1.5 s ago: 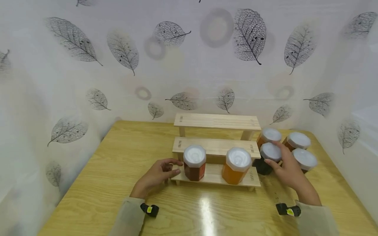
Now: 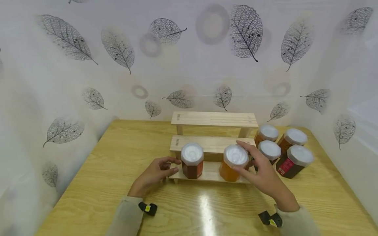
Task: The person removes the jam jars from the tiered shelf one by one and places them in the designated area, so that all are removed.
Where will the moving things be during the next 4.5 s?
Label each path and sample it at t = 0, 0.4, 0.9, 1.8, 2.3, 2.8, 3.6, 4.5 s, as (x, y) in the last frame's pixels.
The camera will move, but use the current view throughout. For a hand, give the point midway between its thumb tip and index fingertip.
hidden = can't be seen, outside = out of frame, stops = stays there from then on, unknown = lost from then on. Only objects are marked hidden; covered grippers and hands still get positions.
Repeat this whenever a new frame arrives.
orange jam jar: (234, 163) (234, 163) (244, 164) (285, 174) (305, 182) (311, 183) stops
right hand: (237, 157) (230, 158) (240, 159) (284, 169) (306, 176) (311, 178) (310, 174) (296, 160)

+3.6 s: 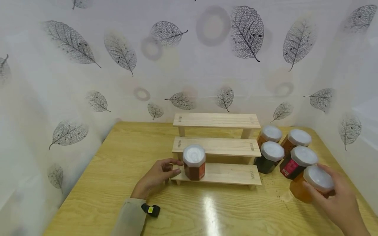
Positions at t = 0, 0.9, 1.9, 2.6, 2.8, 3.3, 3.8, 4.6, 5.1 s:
reddish-brown jam jar: (194, 163) (194, 163) (194, 163) (194, 163) (194, 163) (196, 163) (219, 162) (275, 169) (282, 170)
right hand: (314, 175) (299, 161) (215, 158) (193, 160) (190, 160) (190, 158) (215, 157) (276, 162) (282, 164)

